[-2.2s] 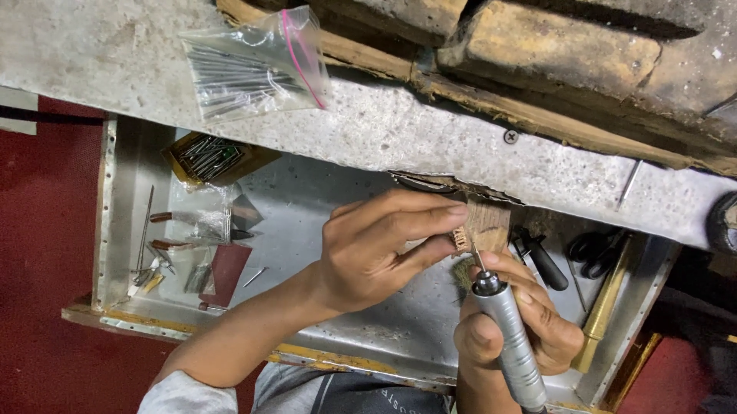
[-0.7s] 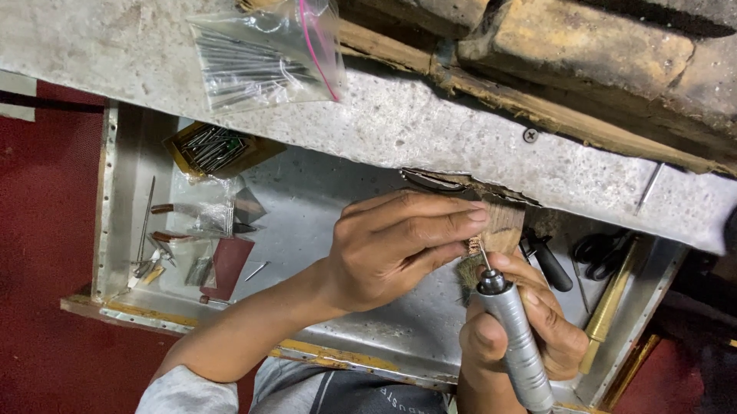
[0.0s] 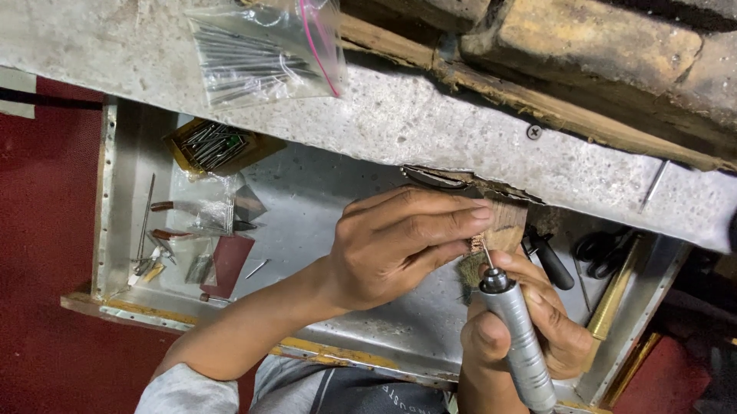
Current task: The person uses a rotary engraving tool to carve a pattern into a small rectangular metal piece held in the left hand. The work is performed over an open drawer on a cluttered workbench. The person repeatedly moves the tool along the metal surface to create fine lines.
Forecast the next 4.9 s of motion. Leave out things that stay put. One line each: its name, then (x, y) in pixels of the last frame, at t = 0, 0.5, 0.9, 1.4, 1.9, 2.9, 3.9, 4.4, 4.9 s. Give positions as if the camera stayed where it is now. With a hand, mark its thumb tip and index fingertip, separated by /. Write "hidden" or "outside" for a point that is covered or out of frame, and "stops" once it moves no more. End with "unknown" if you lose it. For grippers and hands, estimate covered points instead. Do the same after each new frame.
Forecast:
right hand: (497, 335)/(535, 302) (499, 338)/(537, 307) (498, 335)/(532, 298) (493, 339)/(523, 299) (494, 337)/(526, 299) (489, 337)/(520, 307) (496, 335)/(537, 298) stops

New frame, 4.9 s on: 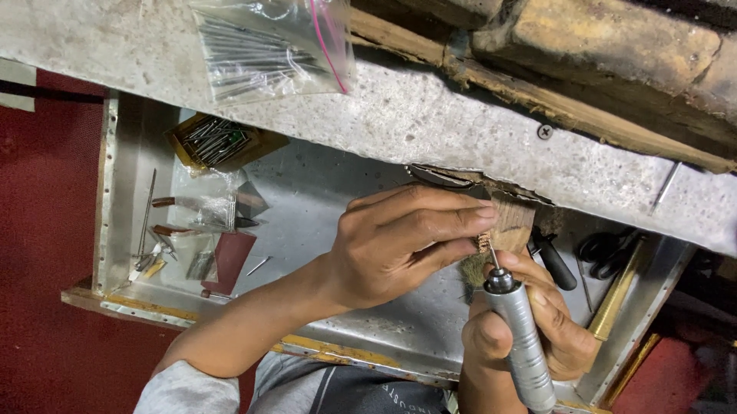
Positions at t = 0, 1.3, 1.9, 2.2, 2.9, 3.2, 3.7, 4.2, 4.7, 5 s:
left hand: (486, 246)/(488, 221) (485, 241)/(487, 219) (483, 242)/(485, 221) (485, 243)/(486, 219) (486, 242)/(485, 213) (486, 238)/(478, 202) (484, 237)/(476, 197) (483, 239)/(482, 211) stops
right hand: (500, 338)/(540, 297) (495, 333)/(541, 300) (497, 335)/(538, 297) (501, 334)/(535, 302) (511, 343)/(543, 309) (509, 340)/(543, 313) (508, 342)/(543, 312) (510, 341)/(543, 312) (506, 340)/(539, 312) (505, 340)/(536, 311)

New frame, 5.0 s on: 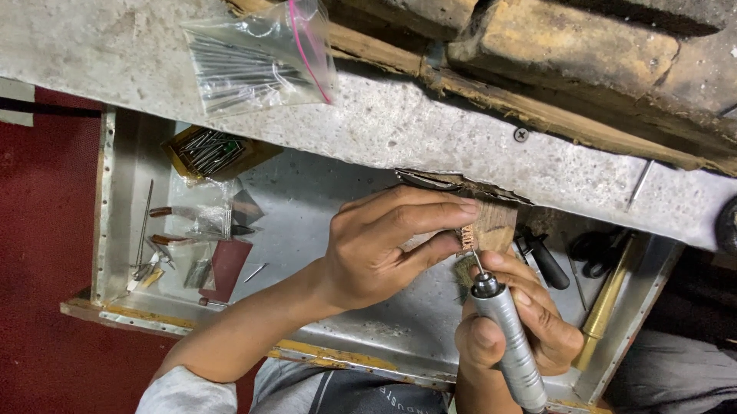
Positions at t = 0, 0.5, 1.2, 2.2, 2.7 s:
left hand: (469, 238)/(466, 214) (471, 240)/(466, 214) (468, 236)/(461, 209) (431, 219)/(478, 228) (473, 242)/(466, 215)

